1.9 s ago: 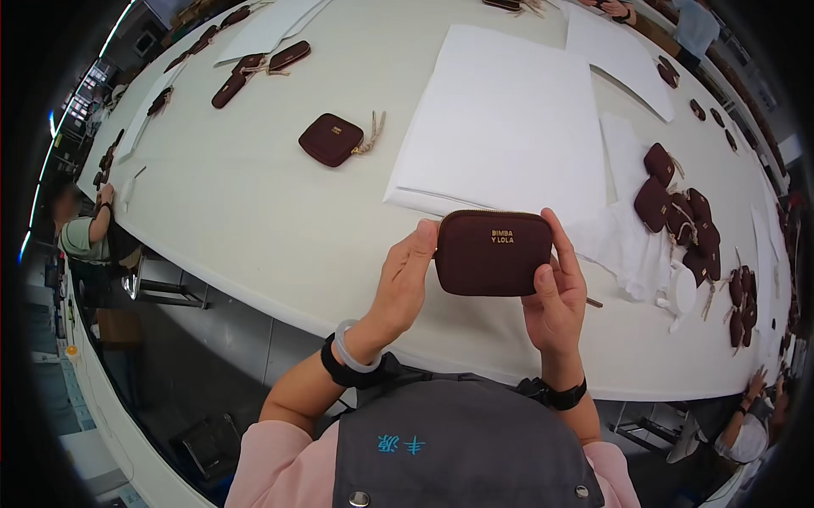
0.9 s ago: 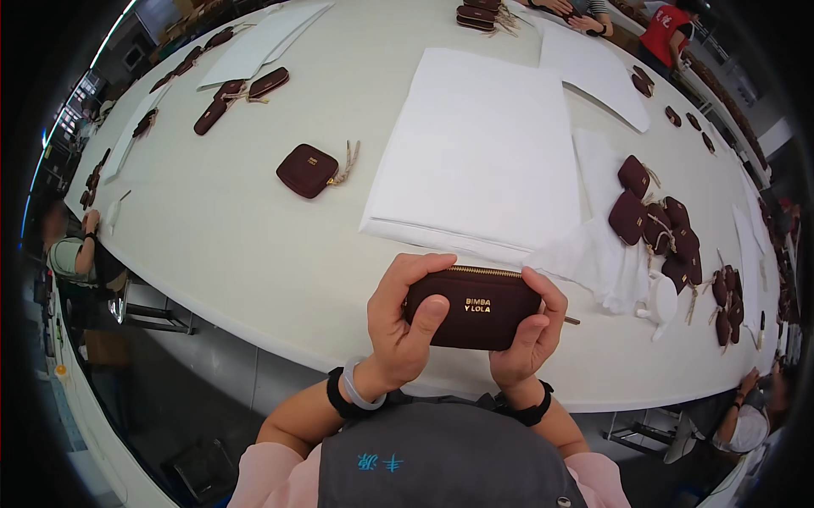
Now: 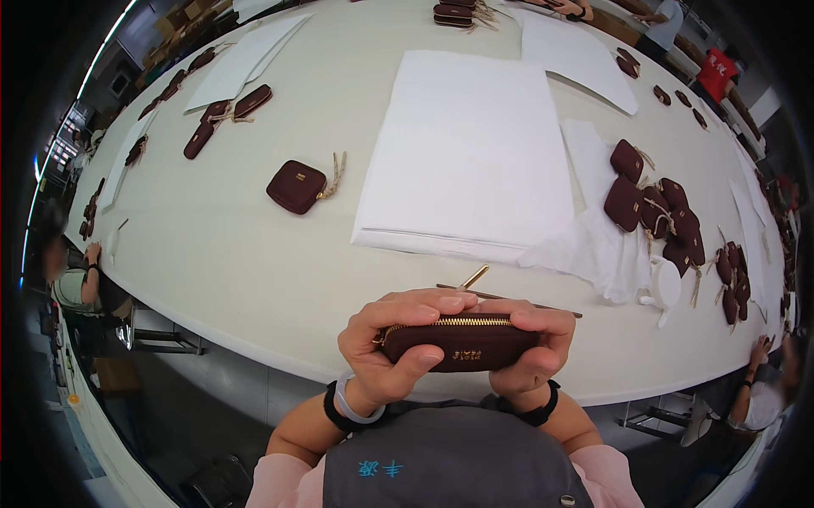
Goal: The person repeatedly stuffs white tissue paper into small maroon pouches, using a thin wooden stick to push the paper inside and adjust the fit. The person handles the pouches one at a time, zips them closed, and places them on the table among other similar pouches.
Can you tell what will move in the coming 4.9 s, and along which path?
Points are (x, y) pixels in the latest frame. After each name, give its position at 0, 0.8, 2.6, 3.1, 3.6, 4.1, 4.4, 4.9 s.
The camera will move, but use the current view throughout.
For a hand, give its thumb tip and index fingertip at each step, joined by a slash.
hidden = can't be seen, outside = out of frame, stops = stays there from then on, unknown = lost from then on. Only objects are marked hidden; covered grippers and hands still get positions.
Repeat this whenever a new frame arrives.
maroon zip pouch: (458, 345) (487, 317) (445, 269) (433, 275) (454, 282) (512, 245) (504, 250) (476, 269)
left hand: (432, 357)/(428, 311) (442, 281)/(453, 264) (394, 222)/(404, 201) (386, 230)/(406, 249) (425, 253)/(424, 262) (376, 240)/(397, 257) (460, 279)/(457, 237) (448, 268)/(447, 221)
right hand: (549, 370)/(516, 312) (532, 306)/(503, 278) (462, 304)/(480, 236) (442, 312)/(467, 239) (457, 306)/(485, 239) (553, 237)/(523, 218) (542, 239)/(502, 228) (557, 267)/(494, 237)

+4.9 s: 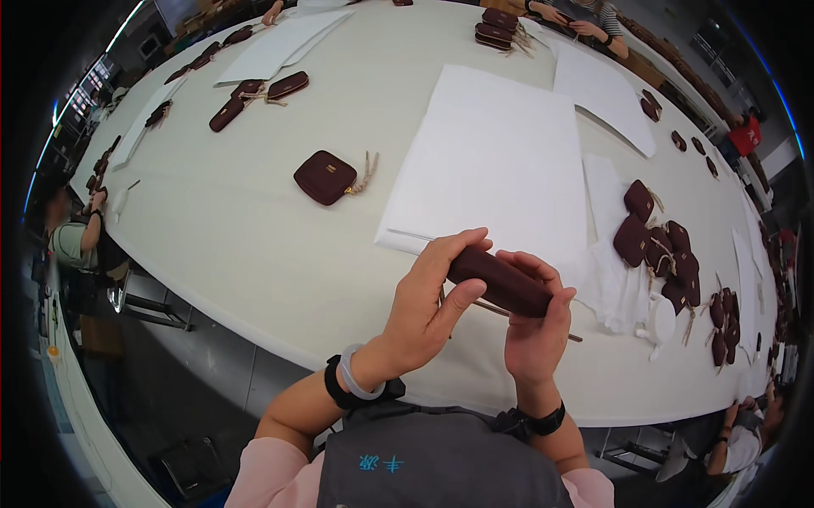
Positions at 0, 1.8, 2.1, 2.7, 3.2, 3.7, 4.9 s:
maroon zip pouch: (500, 282) (492, 356) (487, 313) (454, 283) (451, 272) (452, 278) (425, 261)
left hand: (477, 277)/(479, 233) (465, 336)/(481, 313) (463, 328)/(468, 277) (437, 300)/(431, 234) (442, 298)/(420, 245) (401, 291)/(403, 232) (440, 260)/(407, 214)
right hand: (574, 289)/(518, 255) (516, 308)/(506, 300) (494, 240)/(490, 228) (512, 266)/(475, 253) (483, 284)/(492, 240) (490, 308)/(503, 250) (457, 321)/(478, 281)

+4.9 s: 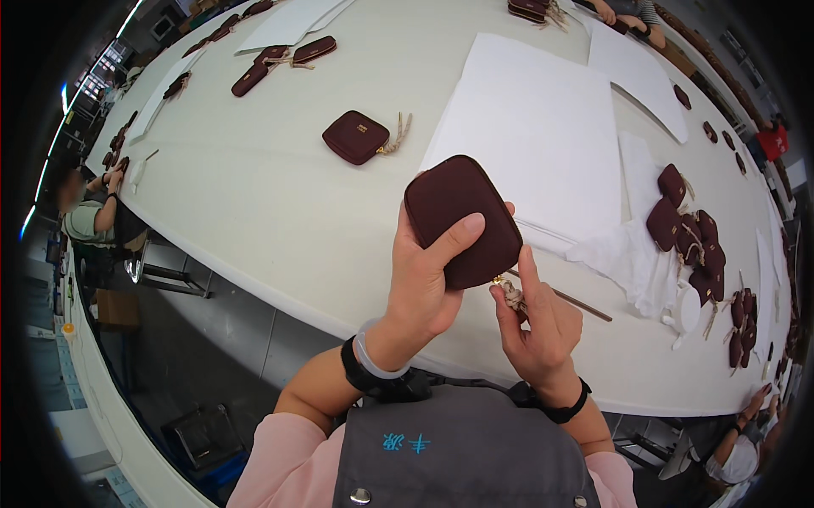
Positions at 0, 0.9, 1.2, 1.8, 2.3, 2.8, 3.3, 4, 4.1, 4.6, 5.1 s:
maroon zip pouch: (463, 221) (412, 227) (449, 259) (476, 295) (479, 268) (476, 270) (467, 273) (472, 266) (475, 265) (463, 265) (466, 261)
thin wooden stick: (563, 296) (545, 285) (601, 242) (511, 282) (485, 245) (465, 215) (436, 223) (452, 203) (464, 193) (535, 274) (544, 301)
left hand: (481, 219)/(444, 172) (400, 206)/(441, 196) (438, 236)/(479, 240) (451, 235)/(497, 268) (490, 254)/(477, 218) (477, 257)/(476, 228) (459, 268)/(469, 229) (465, 265)/(460, 229) (465, 267)/(464, 240) (448, 270)/(452, 240) (450, 269)/(458, 235)
right hand: (493, 287)/(520, 244) (574, 297)/(583, 281) (583, 290)/(587, 274) (521, 294)/(503, 273) (500, 261)/(499, 240) (488, 265)/(489, 239) (480, 269)/(485, 258) (487, 257)/(491, 248) (490, 256)/(494, 246) (551, 291)/(558, 277) (561, 313)/(568, 294)

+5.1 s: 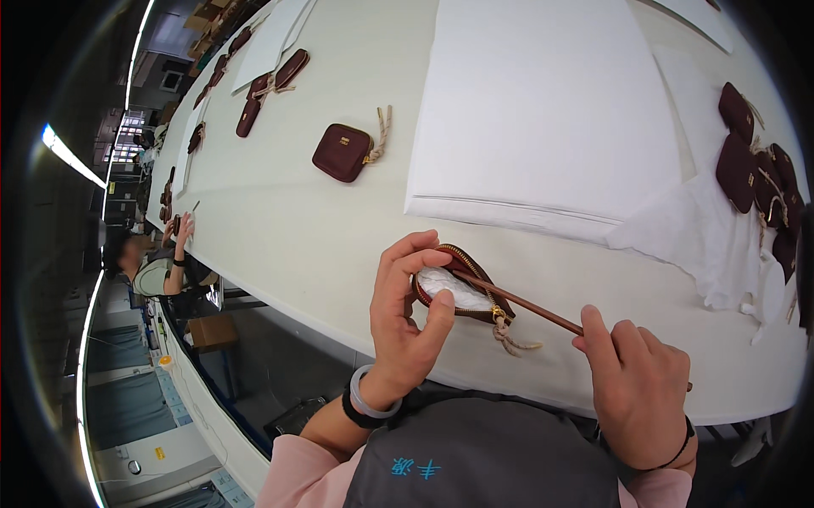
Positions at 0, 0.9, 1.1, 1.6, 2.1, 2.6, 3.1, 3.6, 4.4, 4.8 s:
maroon zip pouch: (462, 283) (475, 302) (475, 318) (470, 306) (496, 288) (507, 286) (506, 288) (505, 285) (498, 288) (489, 311)
thin wooden stick: (566, 324) (541, 345) (532, 357) (518, 345) (532, 346) (532, 361) (526, 348) (520, 345) (608, 316) (608, 316)
left hand: (444, 295)/(444, 256) (481, 310)/(487, 291) (491, 331)/(493, 310) (458, 295)/(460, 247) (508, 347)/(504, 263) (507, 336)/(514, 270) (505, 336)/(517, 275) (516, 342)/(523, 273) (488, 327)/(454, 295) (483, 340)/(463, 261)
right hand: (589, 340)/(599, 314) (575, 351)/(580, 341) (569, 357)/(573, 351) (555, 344)/(556, 334) (572, 353)/(573, 345) (570, 364)/(572, 361) (562, 350)/(562, 344) (556, 347)/(557, 341) (522, 296)/(534, 239) (521, 307)/(519, 254)

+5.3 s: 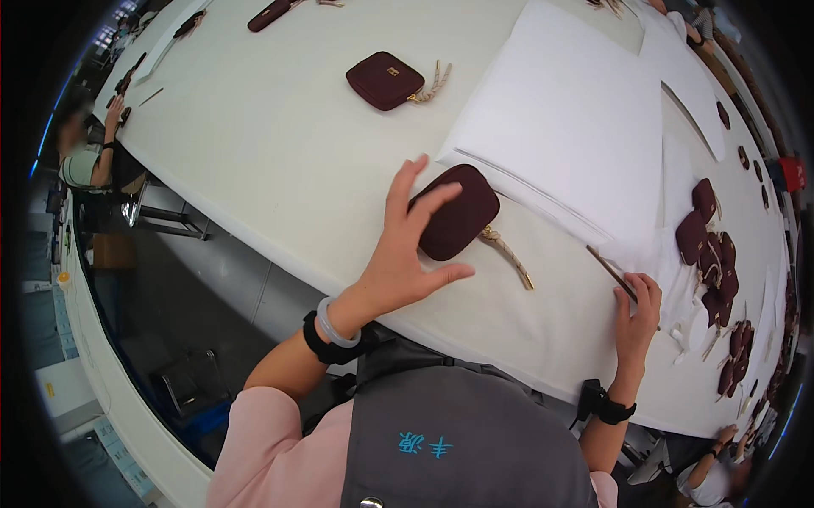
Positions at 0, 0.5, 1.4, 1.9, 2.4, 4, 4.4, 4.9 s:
maroon zip pouch: (453, 212) (447, 197) (445, 204) (474, 228) (469, 242) (478, 243) (495, 261) (497, 260)
thin wooden stick: (625, 286) (587, 302) (585, 271) (535, 285) (486, 293) (492, 298) (505, 327) (511, 324)
left hand: (462, 245)/(454, 193) (431, 221)/(435, 181) (417, 217)/(431, 178) (464, 267)/(460, 179) (465, 232)/(454, 187) (477, 235)/(474, 197) (506, 273)/(500, 221) (507, 282)/(503, 206)
right hand: (622, 289)/(631, 277) (584, 300)/(589, 293) (522, 277)/(526, 269) (513, 289)/(514, 274) (489, 299)/(488, 305) (497, 305)/(490, 314) (508, 327)/(498, 332) (509, 323)/(503, 332)

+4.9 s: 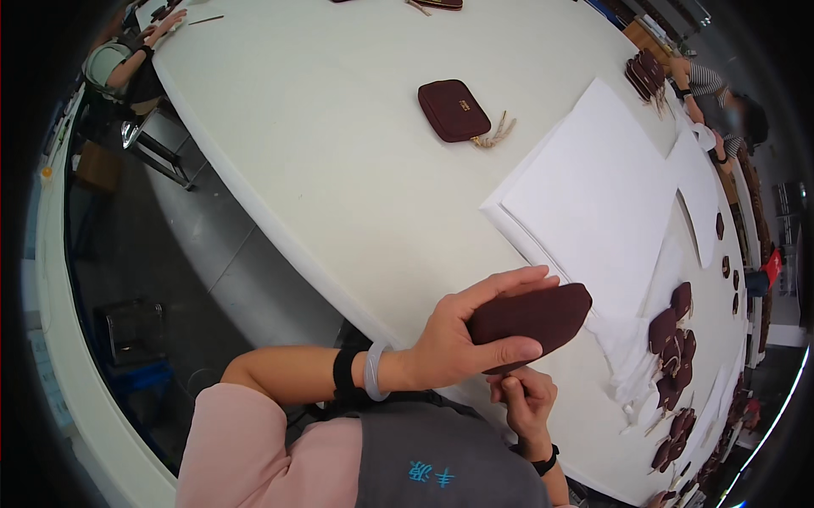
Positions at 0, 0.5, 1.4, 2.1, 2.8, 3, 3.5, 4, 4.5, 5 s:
maroon zip pouch: (529, 325) (512, 267) (529, 272) (533, 344) (446, 405) (478, 401) (507, 416) (517, 311) (501, 334) (514, 343)
thin wooden stick: (506, 376) (512, 344) (557, 337) stops
left hand: (533, 345)/(546, 280) (511, 251)/(516, 230) (514, 241)/(511, 233) (510, 349)/(545, 321) (450, 430)/(466, 412) (477, 433)/(497, 411) (487, 450)/(515, 428) (511, 262)/(523, 251) (502, 325)/(489, 307) (509, 347)/(507, 304)
right hand: (503, 374)/(493, 381) (526, 370)/(515, 372) (500, 326)/(515, 319) (538, 347)/(535, 346) (479, 423)/(501, 407) (513, 421)/(525, 393) (520, 425)/(525, 379) (522, 367)/(546, 311) (519, 338)/(523, 321) (513, 358)/(533, 327)

